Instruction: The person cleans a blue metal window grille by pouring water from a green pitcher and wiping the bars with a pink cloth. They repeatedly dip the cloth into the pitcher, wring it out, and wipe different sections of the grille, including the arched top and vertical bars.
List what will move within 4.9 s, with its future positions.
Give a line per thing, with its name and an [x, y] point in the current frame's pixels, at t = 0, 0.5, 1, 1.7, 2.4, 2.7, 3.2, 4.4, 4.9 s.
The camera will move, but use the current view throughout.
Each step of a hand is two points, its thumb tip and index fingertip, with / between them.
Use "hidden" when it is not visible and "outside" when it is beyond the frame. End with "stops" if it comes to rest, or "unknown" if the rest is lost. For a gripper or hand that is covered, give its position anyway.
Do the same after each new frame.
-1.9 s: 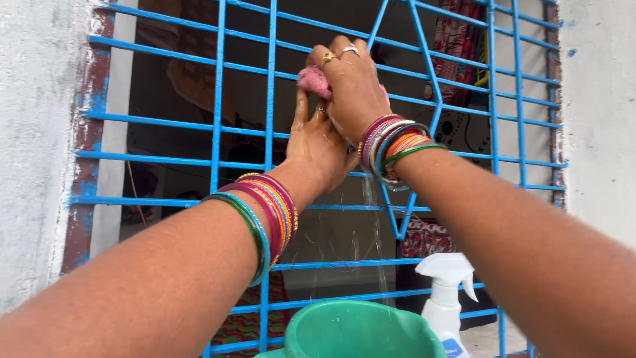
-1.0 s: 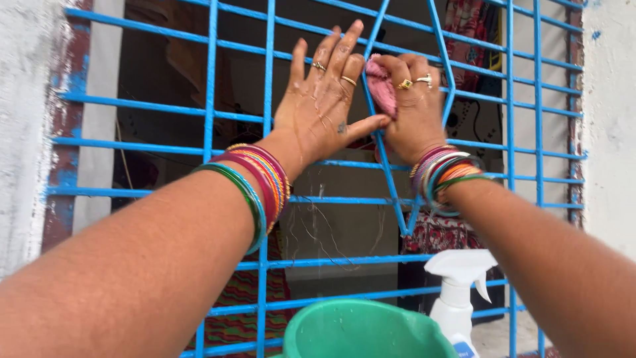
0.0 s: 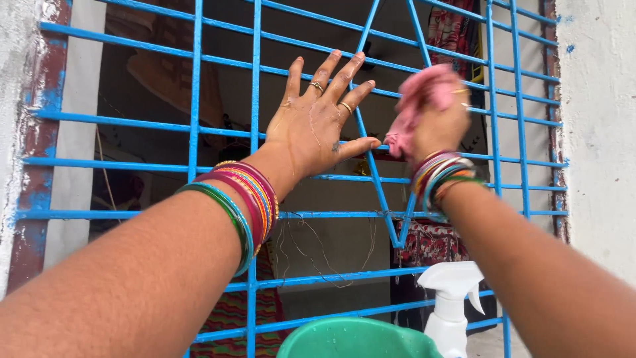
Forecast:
pink cloth: [417, 102] [438, 153] [429, 106] [415, 105] [398, 128] [408, 119] [430, 94] [351, 62] [352, 75]
left hand: [375, 146]/[369, 81] [366, 133]/[370, 76] [386, 121]/[389, 82] [382, 111]/[392, 80] [382, 112]/[374, 99] [384, 114]/[376, 97] [395, 123]/[396, 55] [354, 100]/[349, 32] [359, 112]/[349, 38]
right hand: [392, 107]/[405, 78] [375, 110]/[385, 74] [419, 102]/[433, 79] [431, 86]/[429, 65] [389, 121]/[401, 135] [381, 116]/[387, 117] [433, 73]/[438, 57] [346, 23]/outside [343, 29]/outside

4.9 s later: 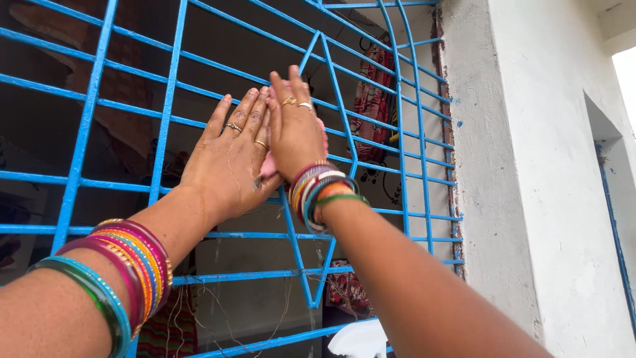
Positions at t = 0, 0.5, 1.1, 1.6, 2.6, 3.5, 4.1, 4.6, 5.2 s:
pink cloth: [278, 134] [330, 128] [332, 147] [360, 142] [325, 202] [377, 200] [372, 156] [336, 233] [307, 273]
white spray bottle: [360, 341] [360, 341] [360, 341] [360, 341] [360, 341] [360, 341] [360, 341] [360, 341] outside
left hand: [284, 172]/[274, 103] [295, 174]/[276, 103] [296, 172]/[307, 120] [332, 175]/[322, 113] [314, 171]/[330, 133] [344, 182]/[336, 135] [399, 214]/[360, 129] [348, 206]/[319, 204] [327, 250]/[296, 237]
right hand: [269, 93]/[271, 66] [309, 129]/[311, 94] [320, 137]/[324, 115] [360, 159]/[364, 140] [342, 228]/[322, 204] [374, 204]/[365, 202] [369, 162]/[369, 148] [392, 295]/[417, 285] outside/[395, 352]

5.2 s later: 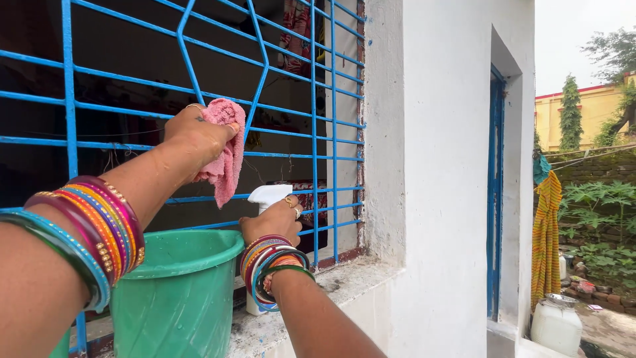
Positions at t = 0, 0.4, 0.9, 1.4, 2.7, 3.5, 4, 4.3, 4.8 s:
pink cloth: [226, 147] [241, 157] [271, 162] [273, 163] [269, 132] [320, 149] [314, 115] [294, 133] [298, 136]
white spray bottle: [262, 249] [272, 257] [335, 217] [343, 253] [268, 254] [321, 269] [321, 269] hidden hidden
left hand: [238, 130]/[217, 123] [253, 139]/[237, 129] [279, 146]/[260, 139] [283, 145]/[263, 133] [277, 113]/[259, 109] [296, 146]/[278, 119] [287, 144]/[264, 108] [276, 141]/[265, 110] [282, 160]/[273, 118]
right hand: [240, 222]/[290, 203] [272, 215]/[295, 204] [324, 179]/[326, 182] [341, 211]/[345, 217] [258, 227]/[290, 199] [315, 138]/[338, 130] [306, 123]/[322, 98] [291, 150]/[296, 123] [297, 148]/[296, 122]

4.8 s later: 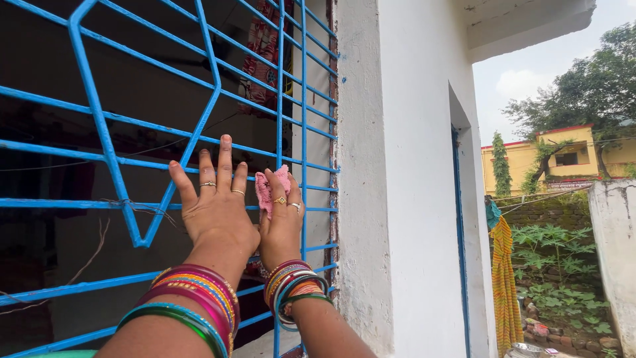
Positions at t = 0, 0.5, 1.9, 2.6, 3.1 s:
pink cloth: [270, 187] [277, 186] [279, 184] [270, 141] [277, 148]
left hand: [248, 220]/[237, 162] [214, 204]/[226, 128] [215, 188]/[235, 142] [224, 192]/[234, 146] [224, 193]/[237, 147]
right hand: [268, 203]/[268, 168] [273, 198]/[285, 167] [284, 188]/[280, 155] [276, 157]/[277, 119] [285, 164]/[285, 126]

